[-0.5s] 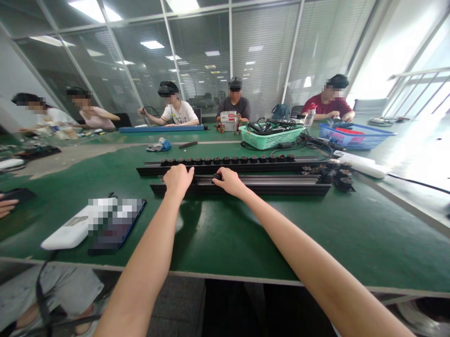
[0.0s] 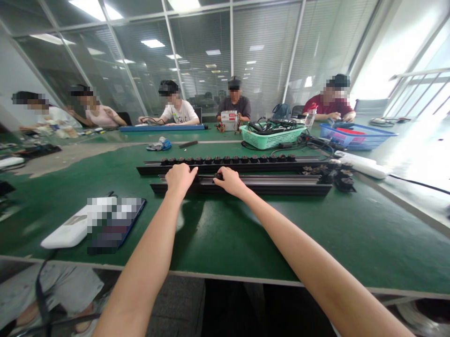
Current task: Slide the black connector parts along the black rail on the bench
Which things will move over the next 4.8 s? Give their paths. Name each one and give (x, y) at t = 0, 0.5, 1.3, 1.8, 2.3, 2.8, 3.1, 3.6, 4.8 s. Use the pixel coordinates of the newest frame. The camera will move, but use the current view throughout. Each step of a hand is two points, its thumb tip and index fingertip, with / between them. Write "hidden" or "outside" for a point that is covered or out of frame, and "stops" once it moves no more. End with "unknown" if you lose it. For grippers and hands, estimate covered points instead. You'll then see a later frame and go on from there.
left hand: (196, 168)/(190, 175) (204, 169)/(201, 177) (207, 169)/(203, 178) (208, 169)/(204, 178) (208, 169)/(204, 178) (215, 172)/(205, 179) stops

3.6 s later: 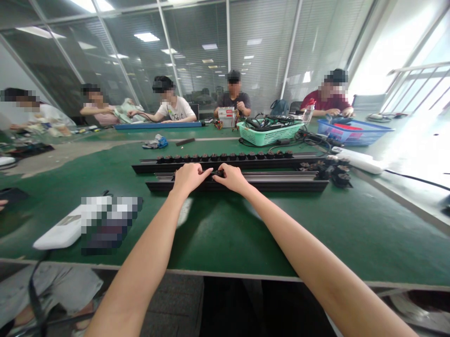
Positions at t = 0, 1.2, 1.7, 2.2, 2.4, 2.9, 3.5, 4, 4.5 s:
black connector part: (220, 173) (223, 173) (223, 173) (224, 172) (224, 172) (225, 171) (228, 173) stops
right hand: (214, 177)/(218, 173) (218, 177)/(221, 174) (218, 177)/(223, 174) (218, 177)/(223, 173) (219, 177)/(223, 173) (220, 177)/(223, 173) (221, 177)/(226, 173) stops

